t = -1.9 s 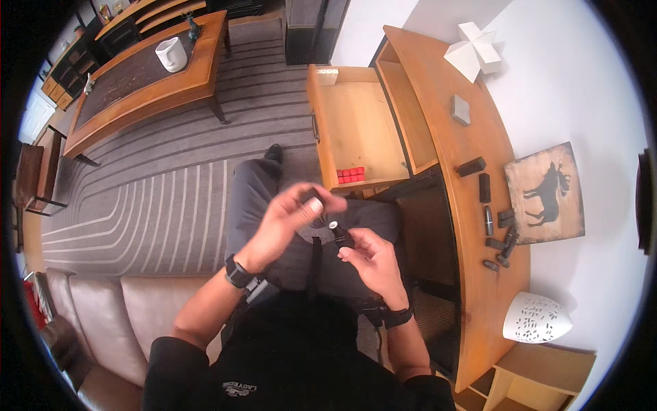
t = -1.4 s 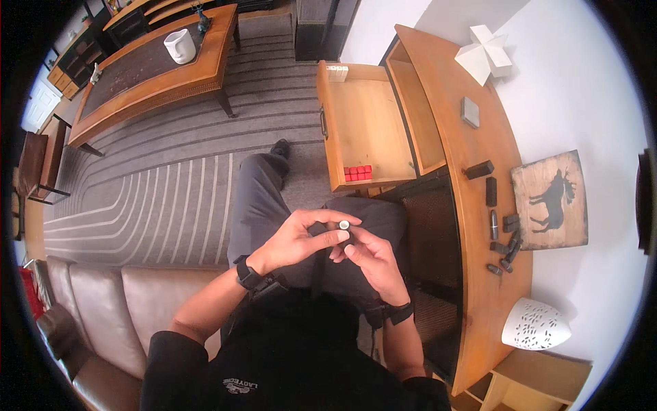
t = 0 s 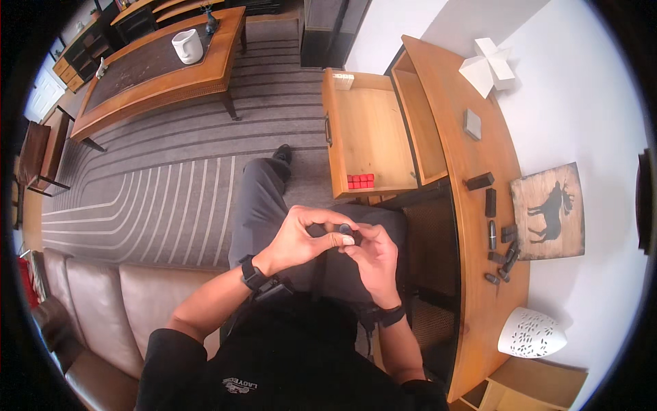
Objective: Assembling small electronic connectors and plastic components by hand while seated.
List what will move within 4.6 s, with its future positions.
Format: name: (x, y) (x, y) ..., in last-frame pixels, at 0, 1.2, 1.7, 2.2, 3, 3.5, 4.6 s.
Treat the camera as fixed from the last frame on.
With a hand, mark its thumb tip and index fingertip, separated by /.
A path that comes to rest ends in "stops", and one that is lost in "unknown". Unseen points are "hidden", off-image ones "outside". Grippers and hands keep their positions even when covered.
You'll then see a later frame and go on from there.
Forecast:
black square lipstick tube: (350, 234) (340, 232) (495, 203) (486, 196) stops
black square lipstick tube: (491, 202) (491, 202) (491, 202) (491, 202) (522, 214) (359, 254) (363, 242)
left hand: (349, 240)/(356, 229) (344, 235)/(354, 237) (329, 239)/(341, 210) (323, 242)/(335, 228) (335, 246)/(347, 233) (347, 270)/(359, 239) (361, 249)/(370, 234)
right hand: (346, 249)/(352, 234) (342, 250)/(341, 235) (473, 209)/(484, 205) (474, 207)/(485, 206) (513, 226)/(525, 224) (351, 257)/(359, 239) (373, 247)/(366, 232)

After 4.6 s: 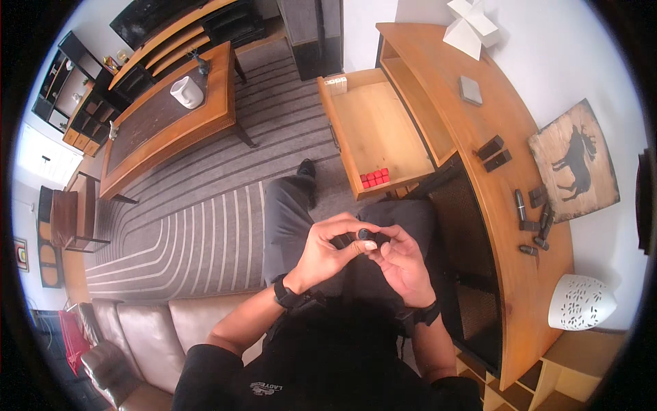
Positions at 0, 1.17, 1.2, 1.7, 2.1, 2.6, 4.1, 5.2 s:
black square lipstick tube: (372, 238) (370, 244) (370, 243) (363, 256) (362, 236) (346, 228) (364, 228) (467, 213)
left hand: (373, 246)/(378, 229) (370, 251)/(375, 236) (370, 250)/(376, 236) (359, 258)/(366, 246) (355, 237)/(358, 228) (336, 208)/(345, 202) (354, 238)/(360, 218) (330, 232)/(332, 214)
right hand: (387, 241)/(379, 228) (392, 230)/(364, 248) (393, 229)/(365, 247) (372, 247)/(356, 255) (355, 245)/(367, 227) (346, 249)/(348, 233) (369, 236)/(379, 220) (448, 219)/(459, 204)

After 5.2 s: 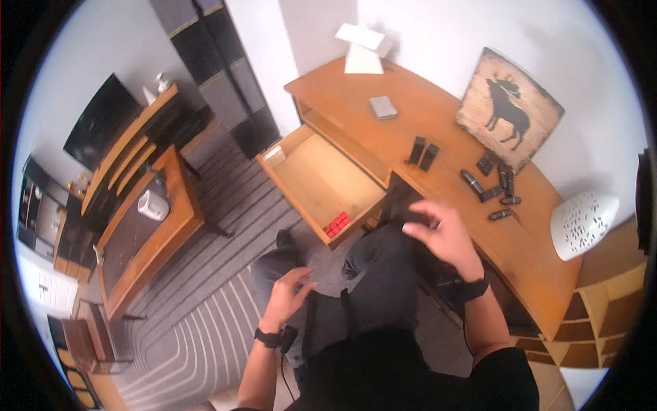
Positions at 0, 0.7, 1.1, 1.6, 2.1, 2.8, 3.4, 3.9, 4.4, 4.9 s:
black square lipstick tube: (429, 157) (429, 157) (429, 157) (428, 154) (419, 154) (361, 149) (326, 176) (320, 207) (319, 209) (301, 188)
black square lipstick tube: (419, 219) (446, 167) (438, 162) (437, 157) (427, 156) (371, 149) (335, 181) (326, 213) (325, 215) (306, 197)
black square lipstick tube: (417, 150) (417, 150) (417, 150) (419, 150) (412, 151) (352, 147) (320, 172) (316, 201) (316, 203) (297, 181)
left hand: (316, 287)/(311, 271) (286, 286)/(289, 284) (286, 285)/(290, 283) (288, 285)/(291, 284) (289, 285)/(293, 284) (280, 280)/(284, 279) stops
right hand: (407, 232)/(412, 214) (439, 178)/(450, 176) (430, 177)/(447, 156) (424, 167)/(435, 133) (418, 159)/(422, 145) (364, 159)/(374, 149) (323, 177)/(333, 173) (316, 207)/(327, 200) (317, 209)/(326, 201) (300, 190)/(308, 183)

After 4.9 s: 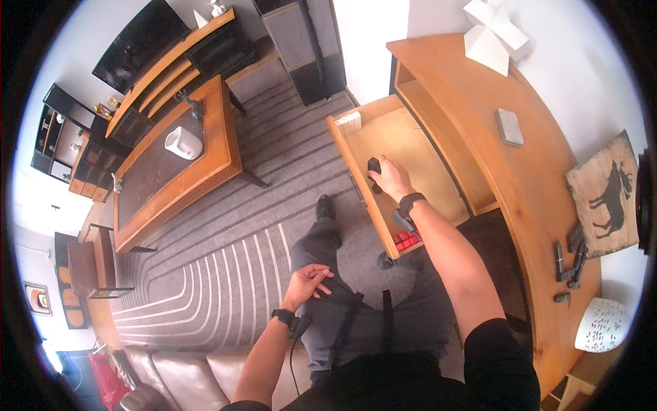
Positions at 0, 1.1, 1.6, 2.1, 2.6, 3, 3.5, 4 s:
black square lipstick tube: (375, 175) hidden (348, 139) stops
black square lipstick tube: (377, 184) hidden (353, 149) stops
black square lipstick tube: (373, 165) (342, 128) stops
right hand: (370, 173)/(380, 165) (343, 129)/(353, 134) (353, 133)/(353, 147) (353, 133)/(347, 137) (359, 148)/(353, 142) (374, 160)/(369, 155) (585, 241)/(583, 235) (576, 252)/(581, 249)

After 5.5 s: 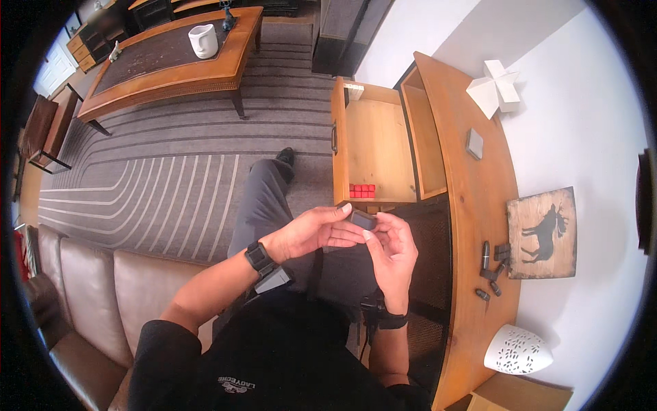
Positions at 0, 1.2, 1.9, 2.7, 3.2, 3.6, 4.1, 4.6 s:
black lipstick with gold inner tube: (359, 218) (349, 238) (353, 245) (354, 230) (356, 230) (355, 233) (357, 249) (357, 242)
left hand: (346, 205)/(360, 219) (353, 246)/(367, 230) (350, 238)/(363, 231) (352, 231)/(356, 221) (350, 230)/(357, 221) (352, 234)/(359, 224) (354, 255)/(365, 245) (352, 248)/(362, 239)
right hand: (367, 234)/(378, 215) (362, 248)/(349, 233) (366, 248)/(351, 241) (352, 245)/(359, 227) (360, 243)/(363, 226) (365, 238)/(353, 231) (366, 237)/(343, 249) (377, 239)/(354, 234)

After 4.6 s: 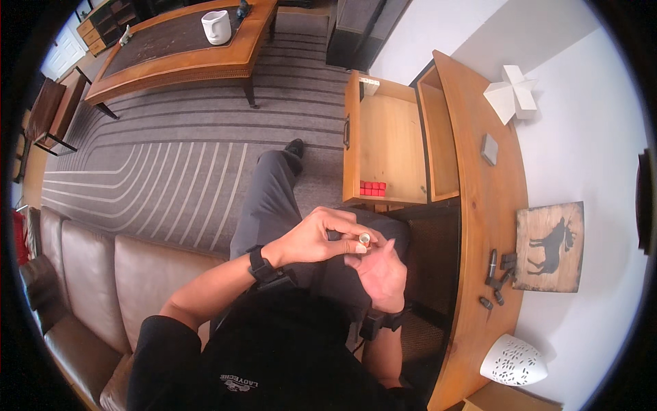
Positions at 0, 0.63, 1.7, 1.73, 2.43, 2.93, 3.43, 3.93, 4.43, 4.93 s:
black lipstick with gold inner tube: (365, 242) (363, 236) (347, 243) (347, 245) (493, 224) stops
pair of black lipstick tubes: (508, 261) (508, 261) (508, 261) (508, 261) (508, 261) (508, 261) (505, 261) (508, 256) (512, 263) (366, 241)
left hand: (361, 250)/(373, 241) (361, 246)/(369, 236) (349, 231)/(365, 228) (350, 236)/(366, 231) (342, 261)/(361, 248) (344, 263)/(362, 249) (345, 267)/(363, 252) (345, 265)/(363, 251) (346, 270)/(365, 255) (378, 265)/(384, 230)
right hand: (387, 242)/(363, 235) (352, 254)/(367, 238) (355, 248)/(339, 235) (353, 251)/(337, 237) (481, 225)/(492, 223) (480, 235)/(496, 224) (510, 271)/(510, 262) (511, 267)/(514, 259) (508, 275)/(515, 260) (354, 253)/(377, 235)

